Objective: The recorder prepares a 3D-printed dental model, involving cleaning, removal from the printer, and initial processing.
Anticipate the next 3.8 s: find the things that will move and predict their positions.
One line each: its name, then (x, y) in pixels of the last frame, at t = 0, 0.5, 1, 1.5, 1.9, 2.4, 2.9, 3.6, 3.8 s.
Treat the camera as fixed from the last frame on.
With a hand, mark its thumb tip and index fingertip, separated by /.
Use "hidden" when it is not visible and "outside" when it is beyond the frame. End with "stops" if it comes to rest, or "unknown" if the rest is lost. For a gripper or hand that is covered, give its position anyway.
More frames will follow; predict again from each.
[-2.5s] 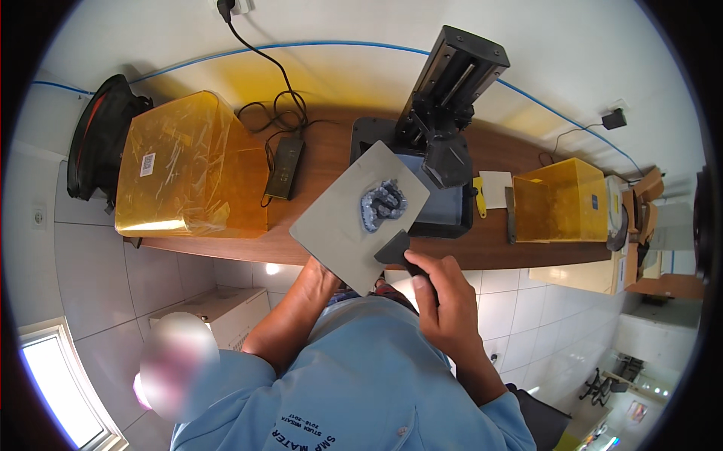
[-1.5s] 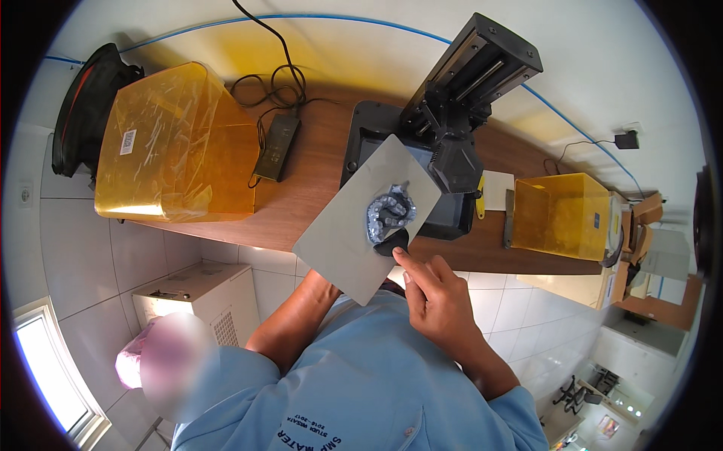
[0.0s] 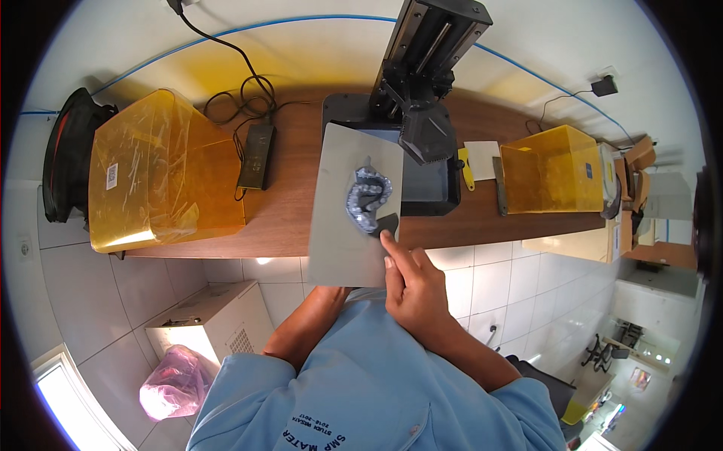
metal printer build plate: (356, 206) (355, 216) (364, 222) (353, 220) (347, 221) (338, 226) (365, 226) (430, 247) (434, 232)
grey-blue printed dental model: (368, 200) (370, 209) (379, 217) (370, 214) (369, 215) (355, 219) (380, 213) (435, 235) (437, 221)
black plastic scraper: (390, 231) (392, 237) (397, 242) (406, 243) (398, 240) (380, 239) (439, 259) (595, 235) (627, 225)
left hand: (371, 226)/(374, 207) (368, 225)/(368, 202) (384, 229)/(380, 203) (377, 236)/(370, 205) (364, 231)/(360, 200) (344, 224)/(368, 201) (350, 228)/(362, 197) (411, 275)/(431, 252) (412, 247)/(435, 228)
right hand: (390, 260)/(385, 233) (393, 259)/(396, 249) (393, 245)/(399, 245) (405, 252)/(415, 248) (410, 254)/(401, 215) (401, 262)/(378, 223) (449, 278)/(443, 218) (577, 233)/(590, 209) (614, 217)/(622, 209)

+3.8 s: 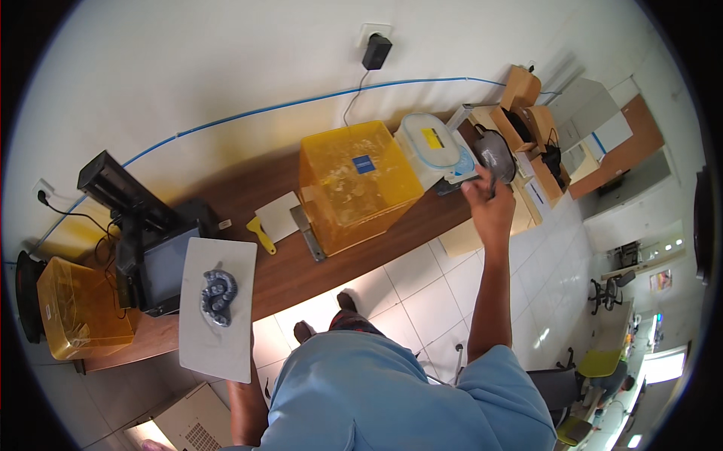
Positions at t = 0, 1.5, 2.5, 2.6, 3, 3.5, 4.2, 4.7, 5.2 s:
metal printer build plate: (218, 307) (292, 315) (286, 298) (284, 300) (282, 291) (296, 275) (306, 287) stops
grey-blue printed dental model: (218, 297) (284, 302) (282, 280) (280, 282) (278, 273) (298, 253) (321, 264) (330, 261) (342, 262)
black plastic scraper: (493, 183) (457, 103) (367, 197) (365, 201) (365, 142) (362, 154) stops
clear container lid with blue seal: (430, 141) (418, 124) (357, 150) (354, 154) (358, 159) stops
left hand: (203, 324)/(214, 303) (281, 329)/(278, 302) (275, 325)/(259, 304) (269, 322)/(254, 300) (267, 311)/(258, 286) (281, 292)/(268, 269) (291, 286)/(279, 265) (298, 281)/(288, 259) (303, 277)/(295, 256)
right hand: (465, 186)/(476, 169) (445, 102)/(440, 97) (365, 185)/(334, 175) (366, 192)/(337, 178) (383, 154)/(374, 135) (369, 170)/(358, 154) (340, 253)/(299, 255) (339, 252)/(312, 252) (361, 251)/(328, 252)

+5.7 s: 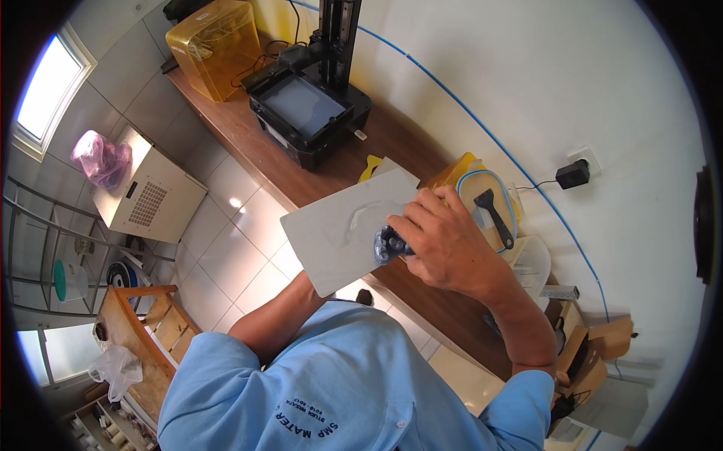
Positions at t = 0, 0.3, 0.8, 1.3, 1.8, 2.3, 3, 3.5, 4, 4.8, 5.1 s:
metal printer build plate: (350, 231) (347, 233) (323, 223) (302, 207) (281, 202) (283, 135) (237, 121) (245, 107) (253, 100) (279, 101) (291, 101)
grey-blue printed dental model: (393, 244) (400, 239) (533, 222) (510, 260) hidden hidden hidden hidden hidden hidden hidden
left hand: (370, 226)/(375, 204) (367, 229)/(372, 204) (296, 220)/(323, 212) (279, 200)/(299, 187) (265, 206)/(281, 191) (261, 147)/(268, 125) (212, 123)/(233, 114) (224, 109)/(250, 103) (233, 107)/(241, 93) (277, 104)/(262, 87) (300, 99)/(277, 82)
right hand: (414, 251)/(400, 223) (419, 244)/(407, 222) (548, 234)/(549, 222) (513, 265)/(515, 264) (548, 264)/(548, 264) (555, 311)/(552, 305) (563, 290)/(570, 275) (473, 243)/(483, 229) (378, 226)/(382, 211) stops

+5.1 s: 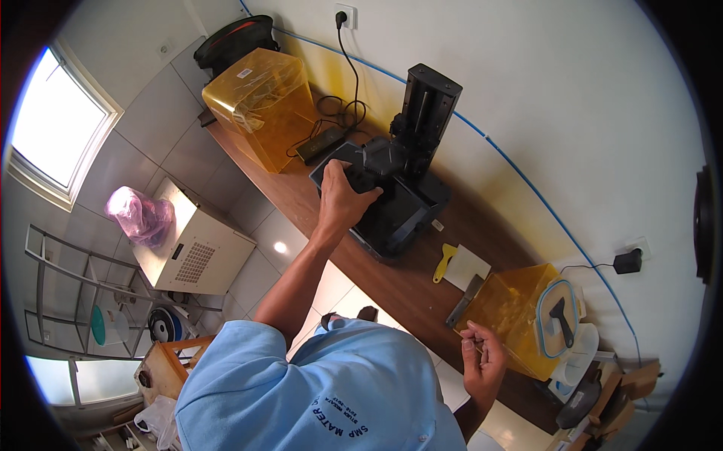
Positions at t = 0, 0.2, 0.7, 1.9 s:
metal printer build plate: (371, 196) (375, 197) (380, 198) (396, 188)
left hand: (378, 191)/(349, 168) (387, 187)/(357, 165) (393, 183)/(359, 165) (346, 186)/(324, 167)
right hand: (467, 341)/(469, 326) (468, 344)/(471, 329) (467, 341)/(470, 326) (500, 363)/(464, 343)

